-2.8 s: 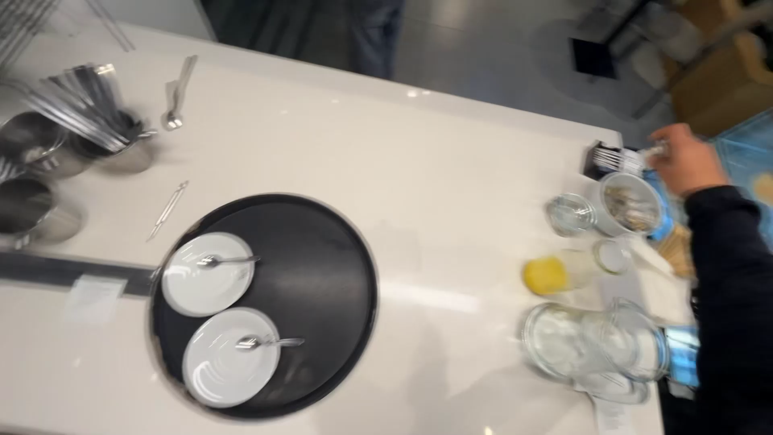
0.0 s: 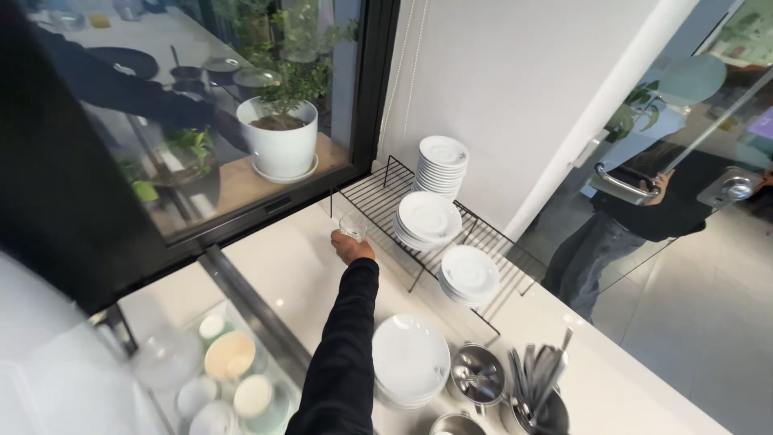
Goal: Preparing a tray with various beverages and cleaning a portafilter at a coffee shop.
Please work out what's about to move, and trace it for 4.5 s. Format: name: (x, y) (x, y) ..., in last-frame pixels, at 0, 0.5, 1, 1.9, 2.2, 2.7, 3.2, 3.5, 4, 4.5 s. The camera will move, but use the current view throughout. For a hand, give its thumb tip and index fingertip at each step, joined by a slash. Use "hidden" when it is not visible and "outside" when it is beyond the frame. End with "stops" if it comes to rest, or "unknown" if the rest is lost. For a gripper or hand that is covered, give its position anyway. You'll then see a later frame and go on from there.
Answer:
small clear glass: (351, 227) (442, 408) outside outside outside outside outside stops
small clear glass: (351, 231) (443, 416) outside outside stops
left hand: (362, 243)/(338, 231) outside/(423, 375) outside outside outside outside outside outside outside outside

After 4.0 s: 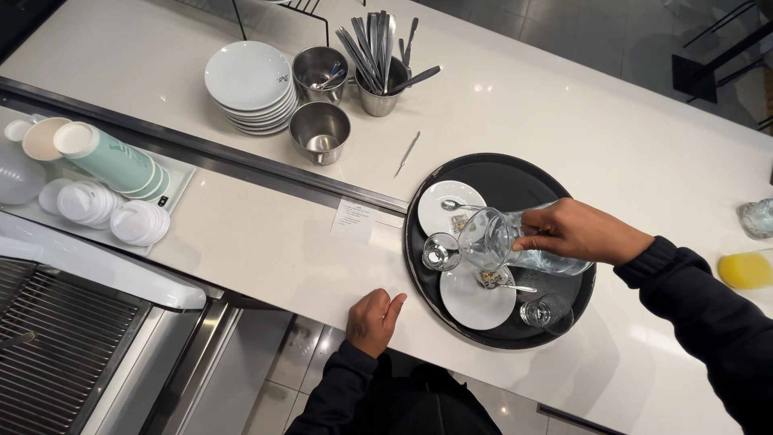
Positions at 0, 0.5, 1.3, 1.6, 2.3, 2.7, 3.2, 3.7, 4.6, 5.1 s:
glass water pitcher: (517, 242) (505, 245) (504, 246) (505, 246) (511, 246) (508, 245) (548, 232) (682, 317) (654, 335) (648, 331)
left hand: (402, 296)/(380, 312) (401, 295)/(379, 312) (398, 295)/(378, 311) (398, 296)/(379, 311) (396, 295)/(377, 312) (397, 295)/(377, 313) (395, 297)/(376, 312) (390, 299)/(369, 314) stops
right hand: (516, 250)/(547, 243) (502, 257)/(524, 250) (498, 256)/(528, 250) (497, 256)/(528, 251) (496, 255)/(529, 250) (498, 255)/(530, 251) (582, 242)/(585, 243) (699, 323)/(706, 326) (626, 344)/(649, 347) (618, 342)/(640, 341)

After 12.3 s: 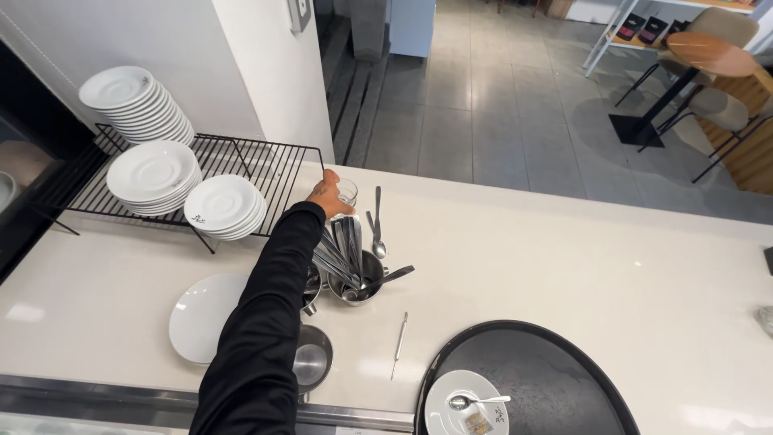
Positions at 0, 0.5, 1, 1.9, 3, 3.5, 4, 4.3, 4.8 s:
clear juice glass: (344, 195) (338, 171) outside outside outside outside outside outside outside
left hand: (354, 212)/(335, 178) (353, 192)/(327, 157) outside/(464, 403) outside outside outside outside outside outside

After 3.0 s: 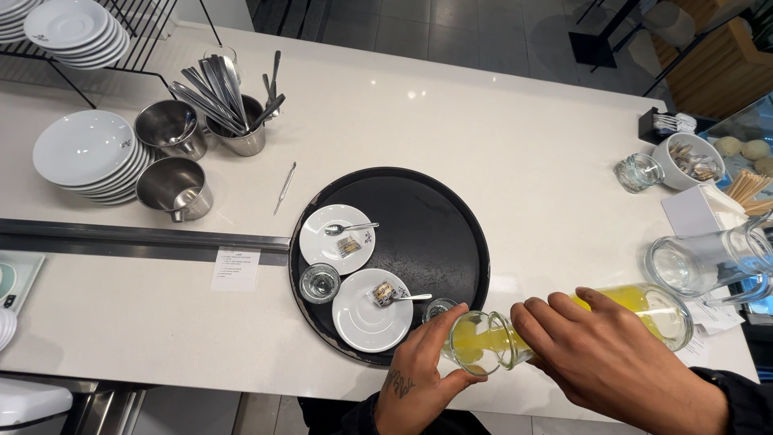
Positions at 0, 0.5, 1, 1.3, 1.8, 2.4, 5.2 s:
clear juice glass: (476, 342) (479, 342) (487, 341) (496, 331) (478, 283) (440, 283) hidden
glass bottle of orange juice: (592, 325) (595, 327) (609, 332) (595, 328) (557, 283) (634, 232) hidden
left hand: (488, 381)/(465, 305) (493, 382)/(469, 304) (503, 381)/(479, 303) (510, 368)/(491, 295) (479, 314)/(481, 260) (435, 308)/(447, 267) unknown
right hand: (536, 358)/(532, 312) (542, 359)/(535, 312) (550, 359)/(544, 312) (549, 358)/(555, 304) (554, 291)/(575, 263) (638, 217)/(666, 216) (181, 103)/(142, 90)

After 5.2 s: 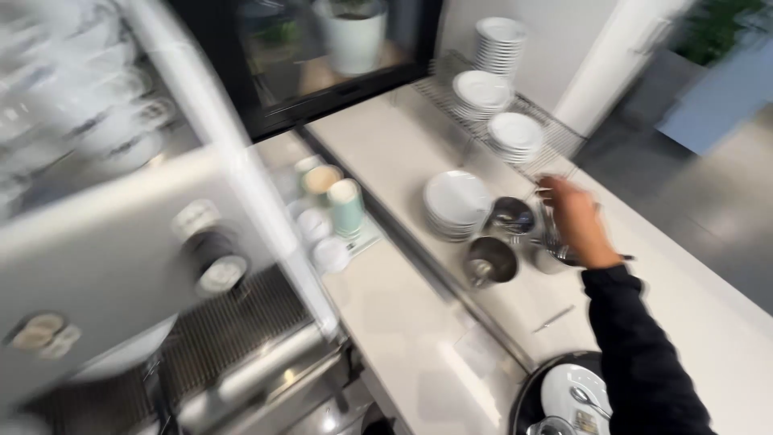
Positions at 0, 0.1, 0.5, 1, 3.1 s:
white coffee cup: hidden hidden (62, 432) (62, 432) outside
right hand: (553, 201)/(539, 181) (562, 185)/(554, 168) (428, 379)/(439, 405) outside outside

